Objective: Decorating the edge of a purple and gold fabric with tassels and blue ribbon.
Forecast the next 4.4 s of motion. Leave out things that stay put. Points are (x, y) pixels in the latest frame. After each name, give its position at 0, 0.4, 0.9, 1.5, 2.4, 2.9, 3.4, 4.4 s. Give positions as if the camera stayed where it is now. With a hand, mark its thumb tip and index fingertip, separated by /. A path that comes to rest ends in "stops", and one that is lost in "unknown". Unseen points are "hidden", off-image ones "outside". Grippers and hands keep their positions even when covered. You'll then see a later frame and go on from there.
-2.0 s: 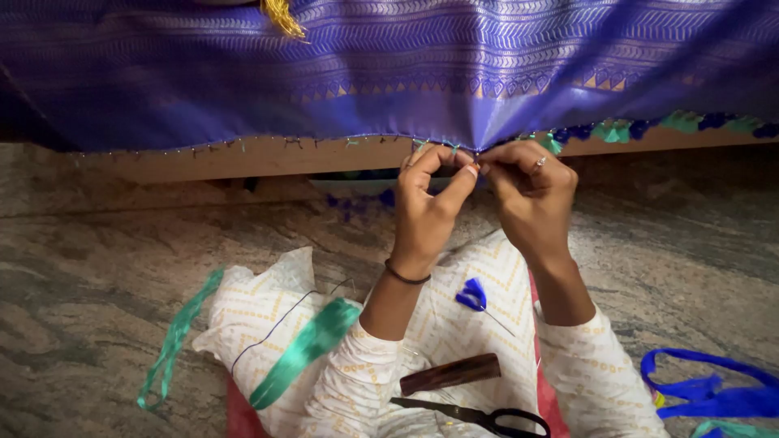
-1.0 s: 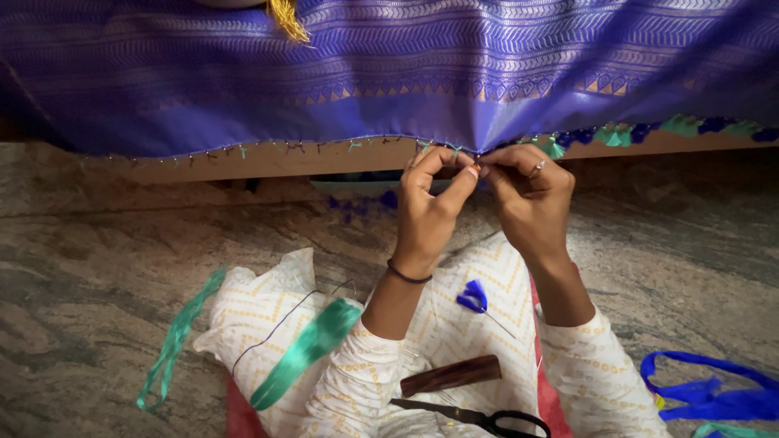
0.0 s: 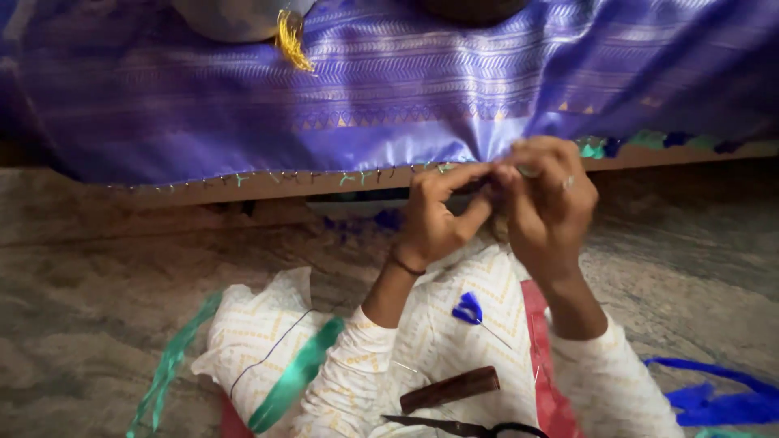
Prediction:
blue silk thread tassel: (467, 309) (467, 309) (467, 309) (467, 309) (467, 309) (502, 289) (491, 280) (491, 266)
blue silk thread tassel: (494, 190) (484, 166) (484, 168) (484, 170) (474, 160) stops
thin metal needle: (497, 337) (497, 337) (497, 337) (497, 337) (504, 296) (509, 269) (504, 236) (513, 231)
purple and gold fabric: (389, 92) (403, 76) (395, 85) (393, 87) (406, 123) stops
left hand: (488, 191)/(494, 166) (479, 165)/(494, 157) (463, 170)/(478, 166) (469, 178)/(486, 149) (448, 204)/(452, 192) (470, 270)/(479, 260) (479, 279)/(479, 271) (463, 208)/(451, 194)
right hand: (507, 166)/(505, 162) (501, 143)/(498, 140) (495, 141)/(490, 137) (523, 152)/(528, 154) (528, 312)/(514, 301) (507, 270)/(505, 265) (498, 251)/(498, 246) (503, 243)/(505, 238)

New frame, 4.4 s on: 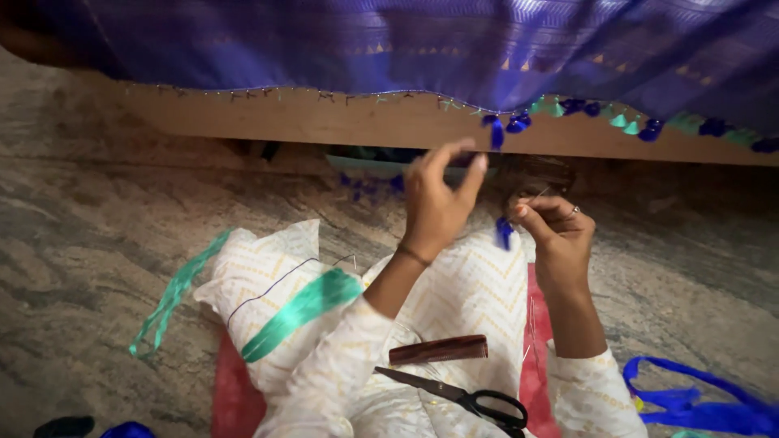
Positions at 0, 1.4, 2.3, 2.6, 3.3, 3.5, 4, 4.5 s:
blue silk thread tassel: (504, 232) hidden (493, 145) (501, 126) (503, 149) (506, 111) (536, 99) (560, 84)
thin metal needle: (533, 198) hidden hidden hidden hidden (537, 114) (565, 89) hidden
purple and gold fabric: (408, 49) (397, 45) (411, 37) (415, 40) (413, 36) (417, 28) (429, 15) (443, 12)
left hand: (486, 165)/(475, 151) (485, 128)/(487, 129) (498, 131)/(499, 134) (497, 143)/(496, 140) (496, 144)/(497, 140) (504, 142)/(506, 135) (522, 137)/(535, 143) (535, 133)/(541, 128)
right hand: (520, 211)/(523, 207) (492, 108)/(484, 118) (505, 160)/(505, 145) (526, 134)/(522, 125) (517, 128)/(514, 114) (529, 111)/(527, 105) (588, 68)/(591, 62) (610, 92)/(614, 86)

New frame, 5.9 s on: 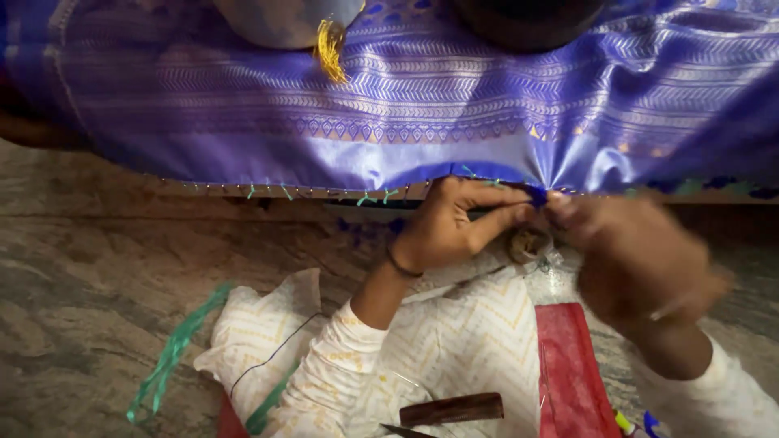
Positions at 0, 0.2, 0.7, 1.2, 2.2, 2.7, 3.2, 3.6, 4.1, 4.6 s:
blue silk thread tassel: (537, 196) (543, 194) (537, 193) (540, 191) (543, 199) (501, 227) (487, 218) (490, 220) (488, 208) (468, 210)
thin metal needle: hidden (604, 162) (591, 166) hidden hidden hidden (535, 380) hidden hidden hidden
left hand: (520, 209)/(532, 197) (527, 212)/(539, 203) (524, 208)/(536, 197) (525, 209)/(541, 197) (525, 213)/(542, 200) (495, 218)/(503, 209) (482, 211)/(499, 203) (482, 213)/(486, 201) (487, 192)/(500, 196) (469, 204)/(471, 198)
right hand: (611, 184)/(617, 182) (629, 159)/(634, 162) (629, 150)/(639, 150) (637, 145)/(645, 144) (628, 202)/(617, 219) (551, 257)/(550, 259) (538, 320)/(535, 316) (489, 188)/(480, 192) (486, 219)/(475, 220) (537, 169)/(516, 180)

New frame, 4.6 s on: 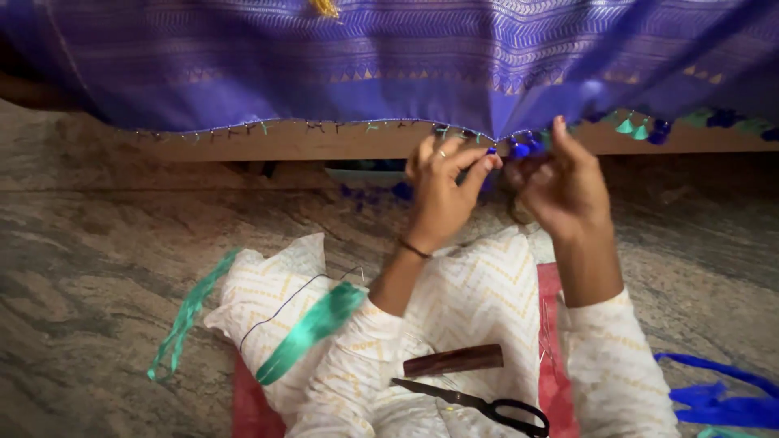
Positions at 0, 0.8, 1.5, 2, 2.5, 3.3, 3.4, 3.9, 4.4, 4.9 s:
blue silk thread tassel: (489, 168) (496, 169) (498, 163) (502, 164) (497, 166) (507, 169) (506, 169) (505, 170) (497, 174) (482, 159)
brown comb: (453, 359) (453, 359) (453, 359) (453, 359) (452, 367) (575, 189) (582, 194) (577, 186) (496, 321) (455, 295)
left hand: (491, 161)/(492, 156) (472, 155)/(484, 151) (500, 169)/(501, 168) (498, 149)/(509, 154) (504, 147)/(515, 150) (509, 141)/(522, 146) (507, 141)/(520, 147) (512, 150)/(518, 153) (504, 159)/(511, 160) (482, 168)/(475, 156)
right hand: (562, 121)/(539, 134) (496, 166)/(485, 167) (531, 162)/(530, 149) (495, 173)/(486, 170) (448, 376)/(448, 363) (571, 182)/(566, 158) (579, 200)/(559, 177) (577, 177)/(552, 162) (497, 311)/(485, 301) (490, 146)/(482, 151)

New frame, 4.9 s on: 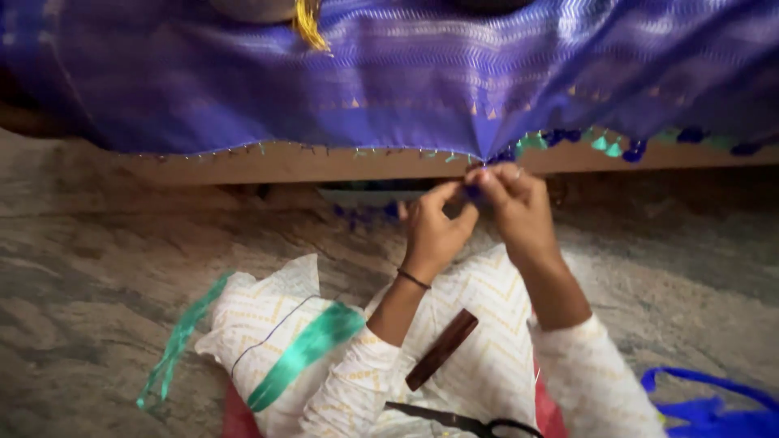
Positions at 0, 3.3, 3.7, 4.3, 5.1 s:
left hand: (474, 198)/(467, 185) (484, 177)/(486, 179) (482, 177)/(485, 180) (485, 181)/(489, 184) (481, 181)/(483, 182)
right hand: (481, 176)/(473, 180) (649, 372)/(637, 366) (770, 391)/(754, 372) (655, 355)/(657, 364) (514, 157)/(510, 150)

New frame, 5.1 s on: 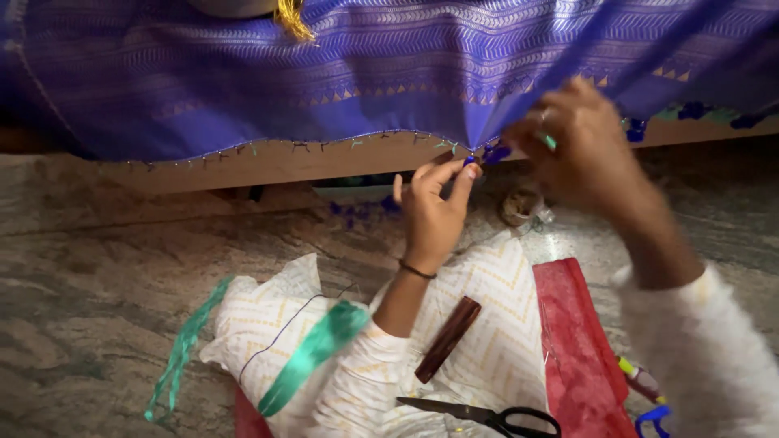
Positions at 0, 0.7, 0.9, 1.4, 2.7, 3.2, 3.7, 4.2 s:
thin gold thread: hidden hidden hidden (444, 99) (469, 171) (481, 165) stops
left hand: (474, 171)/(476, 172) (469, 174)/(472, 170) (471, 174)/(478, 171) (464, 175)/(463, 169) (464, 181)/(466, 179) (472, 174)/(469, 172) (476, 176)/(469, 176) (477, 189)/(471, 173)
right hand: (507, 143)/(502, 137) (483, 174)/(477, 158) (487, 183)/(482, 167) (453, 149)/(454, 144) (473, 181)/(471, 169) (503, 175)/(495, 161) (491, 167)/(485, 167) (485, 162)/(484, 166)

